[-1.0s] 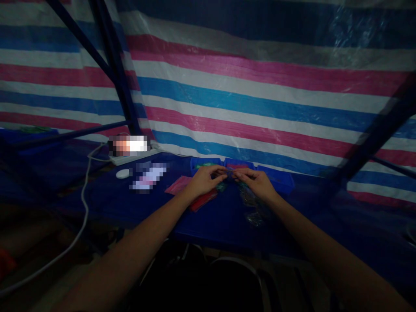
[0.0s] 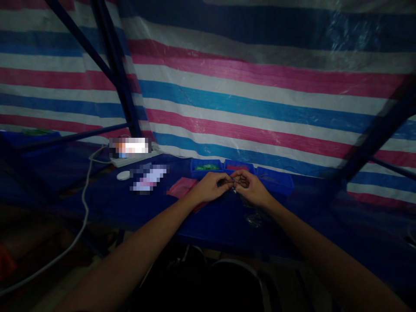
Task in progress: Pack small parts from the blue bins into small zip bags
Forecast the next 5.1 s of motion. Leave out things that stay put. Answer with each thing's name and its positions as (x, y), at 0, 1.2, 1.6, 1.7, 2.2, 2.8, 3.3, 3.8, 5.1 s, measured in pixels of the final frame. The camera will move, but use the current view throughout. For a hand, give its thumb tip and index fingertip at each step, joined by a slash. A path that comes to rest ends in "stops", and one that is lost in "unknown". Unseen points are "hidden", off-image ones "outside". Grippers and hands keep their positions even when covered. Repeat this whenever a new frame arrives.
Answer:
small clear zip bag: (234, 185) (235, 180) (236, 176) (235, 177) (234, 176) (232, 176) (242, 164) (258, 157) hidden
left hand: (233, 186)/(234, 186) (233, 176)/(236, 183) (232, 179)/(233, 181) (233, 181)/(234, 182) (231, 177)/(230, 181) (230, 178)/(231, 178) (230, 192)/(230, 184) (225, 188)/(228, 186) (232, 179)/(231, 169)
right hand: (234, 187)/(232, 177) (238, 181)/(235, 180) (241, 178)/(239, 172) (239, 177)/(239, 170) (238, 177)/(237, 174) (235, 181)/(232, 177) (248, 168)/(244, 163) (253, 166)/(259, 151) (238, 181)/(239, 175)

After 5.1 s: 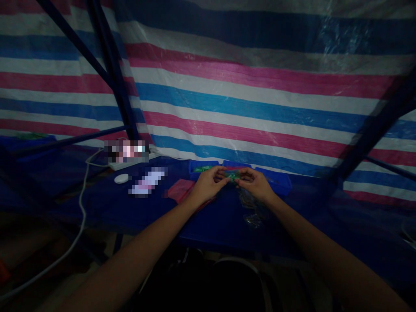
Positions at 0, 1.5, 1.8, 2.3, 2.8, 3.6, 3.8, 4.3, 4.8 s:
zip bag of green parts: (233, 177) (236, 175) (229, 175) (227, 176) (235, 177) (229, 177) (231, 177) (210, 166) (206, 168)
left hand: (230, 181)/(229, 170) (230, 180)/(229, 171) (232, 184)/(234, 176) (230, 180)/(229, 169) (232, 182)/(231, 173) (231, 183)/(228, 164) (229, 180)/(226, 164) (212, 168)/(215, 164) (209, 171)/(207, 172)
right hand: (237, 182)/(237, 176) (237, 179)/(239, 174) (236, 179)/(231, 176) (235, 181)/(235, 179) (238, 176)/(244, 164) (234, 182)/(238, 176) (236, 179)/(240, 172) (236, 178)/(237, 174) (236, 194)/(232, 187)

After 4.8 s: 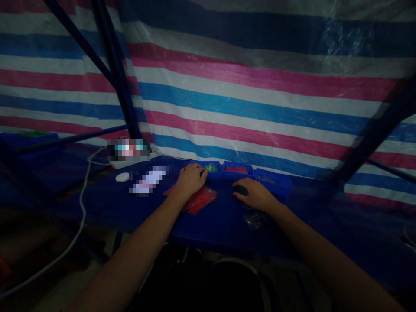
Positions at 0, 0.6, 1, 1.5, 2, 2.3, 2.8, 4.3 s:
small clear zip bag: hidden (234, 177) (232, 177) (232, 179) (231, 185) (231, 185) (233, 183) (232, 177)
left hand: (210, 171)/(208, 172) (227, 181)/(228, 170) (230, 182)/(232, 184) (231, 185)/(232, 185) (229, 189)/(229, 189) (232, 191)/(231, 189) (232, 190)/(233, 189) (230, 181)/(232, 177)
right hand: (236, 195)/(232, 187) (238, 182)/(238, 173) (236, 181)/(238, 172) (236, 184)/(236, 176) (232, 188)/(231, 178) (233, 190)/(231, 179) (235, 188)/(233, 178) (233, 183)/(235, 176)

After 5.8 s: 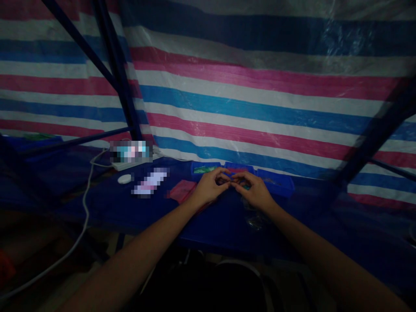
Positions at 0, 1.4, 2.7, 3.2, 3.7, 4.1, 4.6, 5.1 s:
zip bag of green parts: hidden (244, 189) (235, 178) (234, 177) (236, 176) (229, 177) (238, 176) (230, 178)
pile of clear zip bags: (250, 205) (232, 202) (230, 197) stops
left hand: (231, 185)/(232, 174) (229, 189)/(232, 188) (232, 184)/(233, 180) (232, 183)/(230, 175) stops
right hand: (234, 185)/(232, 179) (238, 208)/(235, 199) (237, 183)/(236, 176) (236, 183)/(236, 175) (237, 180)/(240, 175) (235, 182)/(236, 174) (238, 178)/(240, 175) (235, 182)/(237, 174)

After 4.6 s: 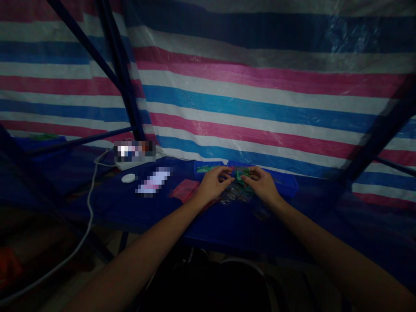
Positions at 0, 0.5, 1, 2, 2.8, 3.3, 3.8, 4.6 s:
zip bag of green parts: (242, 174) (233, 176) (240, 176) (239, 175) (236, 175) (230, 174) (236, 175) (230, 175)

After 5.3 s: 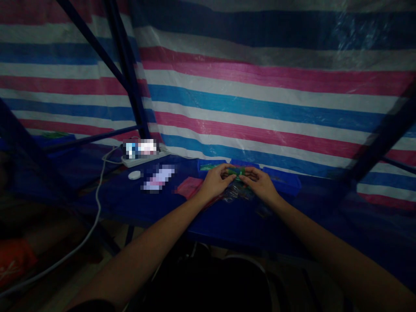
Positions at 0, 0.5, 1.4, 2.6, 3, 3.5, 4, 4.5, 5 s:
zip bag of green parts: (237, 173) (238, 173) (244, 175) (233, 174) (233, 171) (234, 170) (222, 163) (221, 165) (219, 167)
left hand: (236, 177)/(236, 168) (236, 177)/(237, 168) (239, 178)/(238, 173) (240, 180)/(240, 173) (234, 175)/(233, 165) (231, 173)/(238, 169) (221, 165)/(226, 159) (229, 171)/(236, 167) (220, 169)/(219, 168)
right hand: (241, 178)/(241, 172) (241, 177)/(241, 173) (244, 174)/(246, 171) (244, 174)/(240, 172) (244, 173)/(240, 174) (242, 176)/(239, 172) (245, 173)/(244, 171) (240, 180)/(238, 168) (244, 186)/(240, 181)

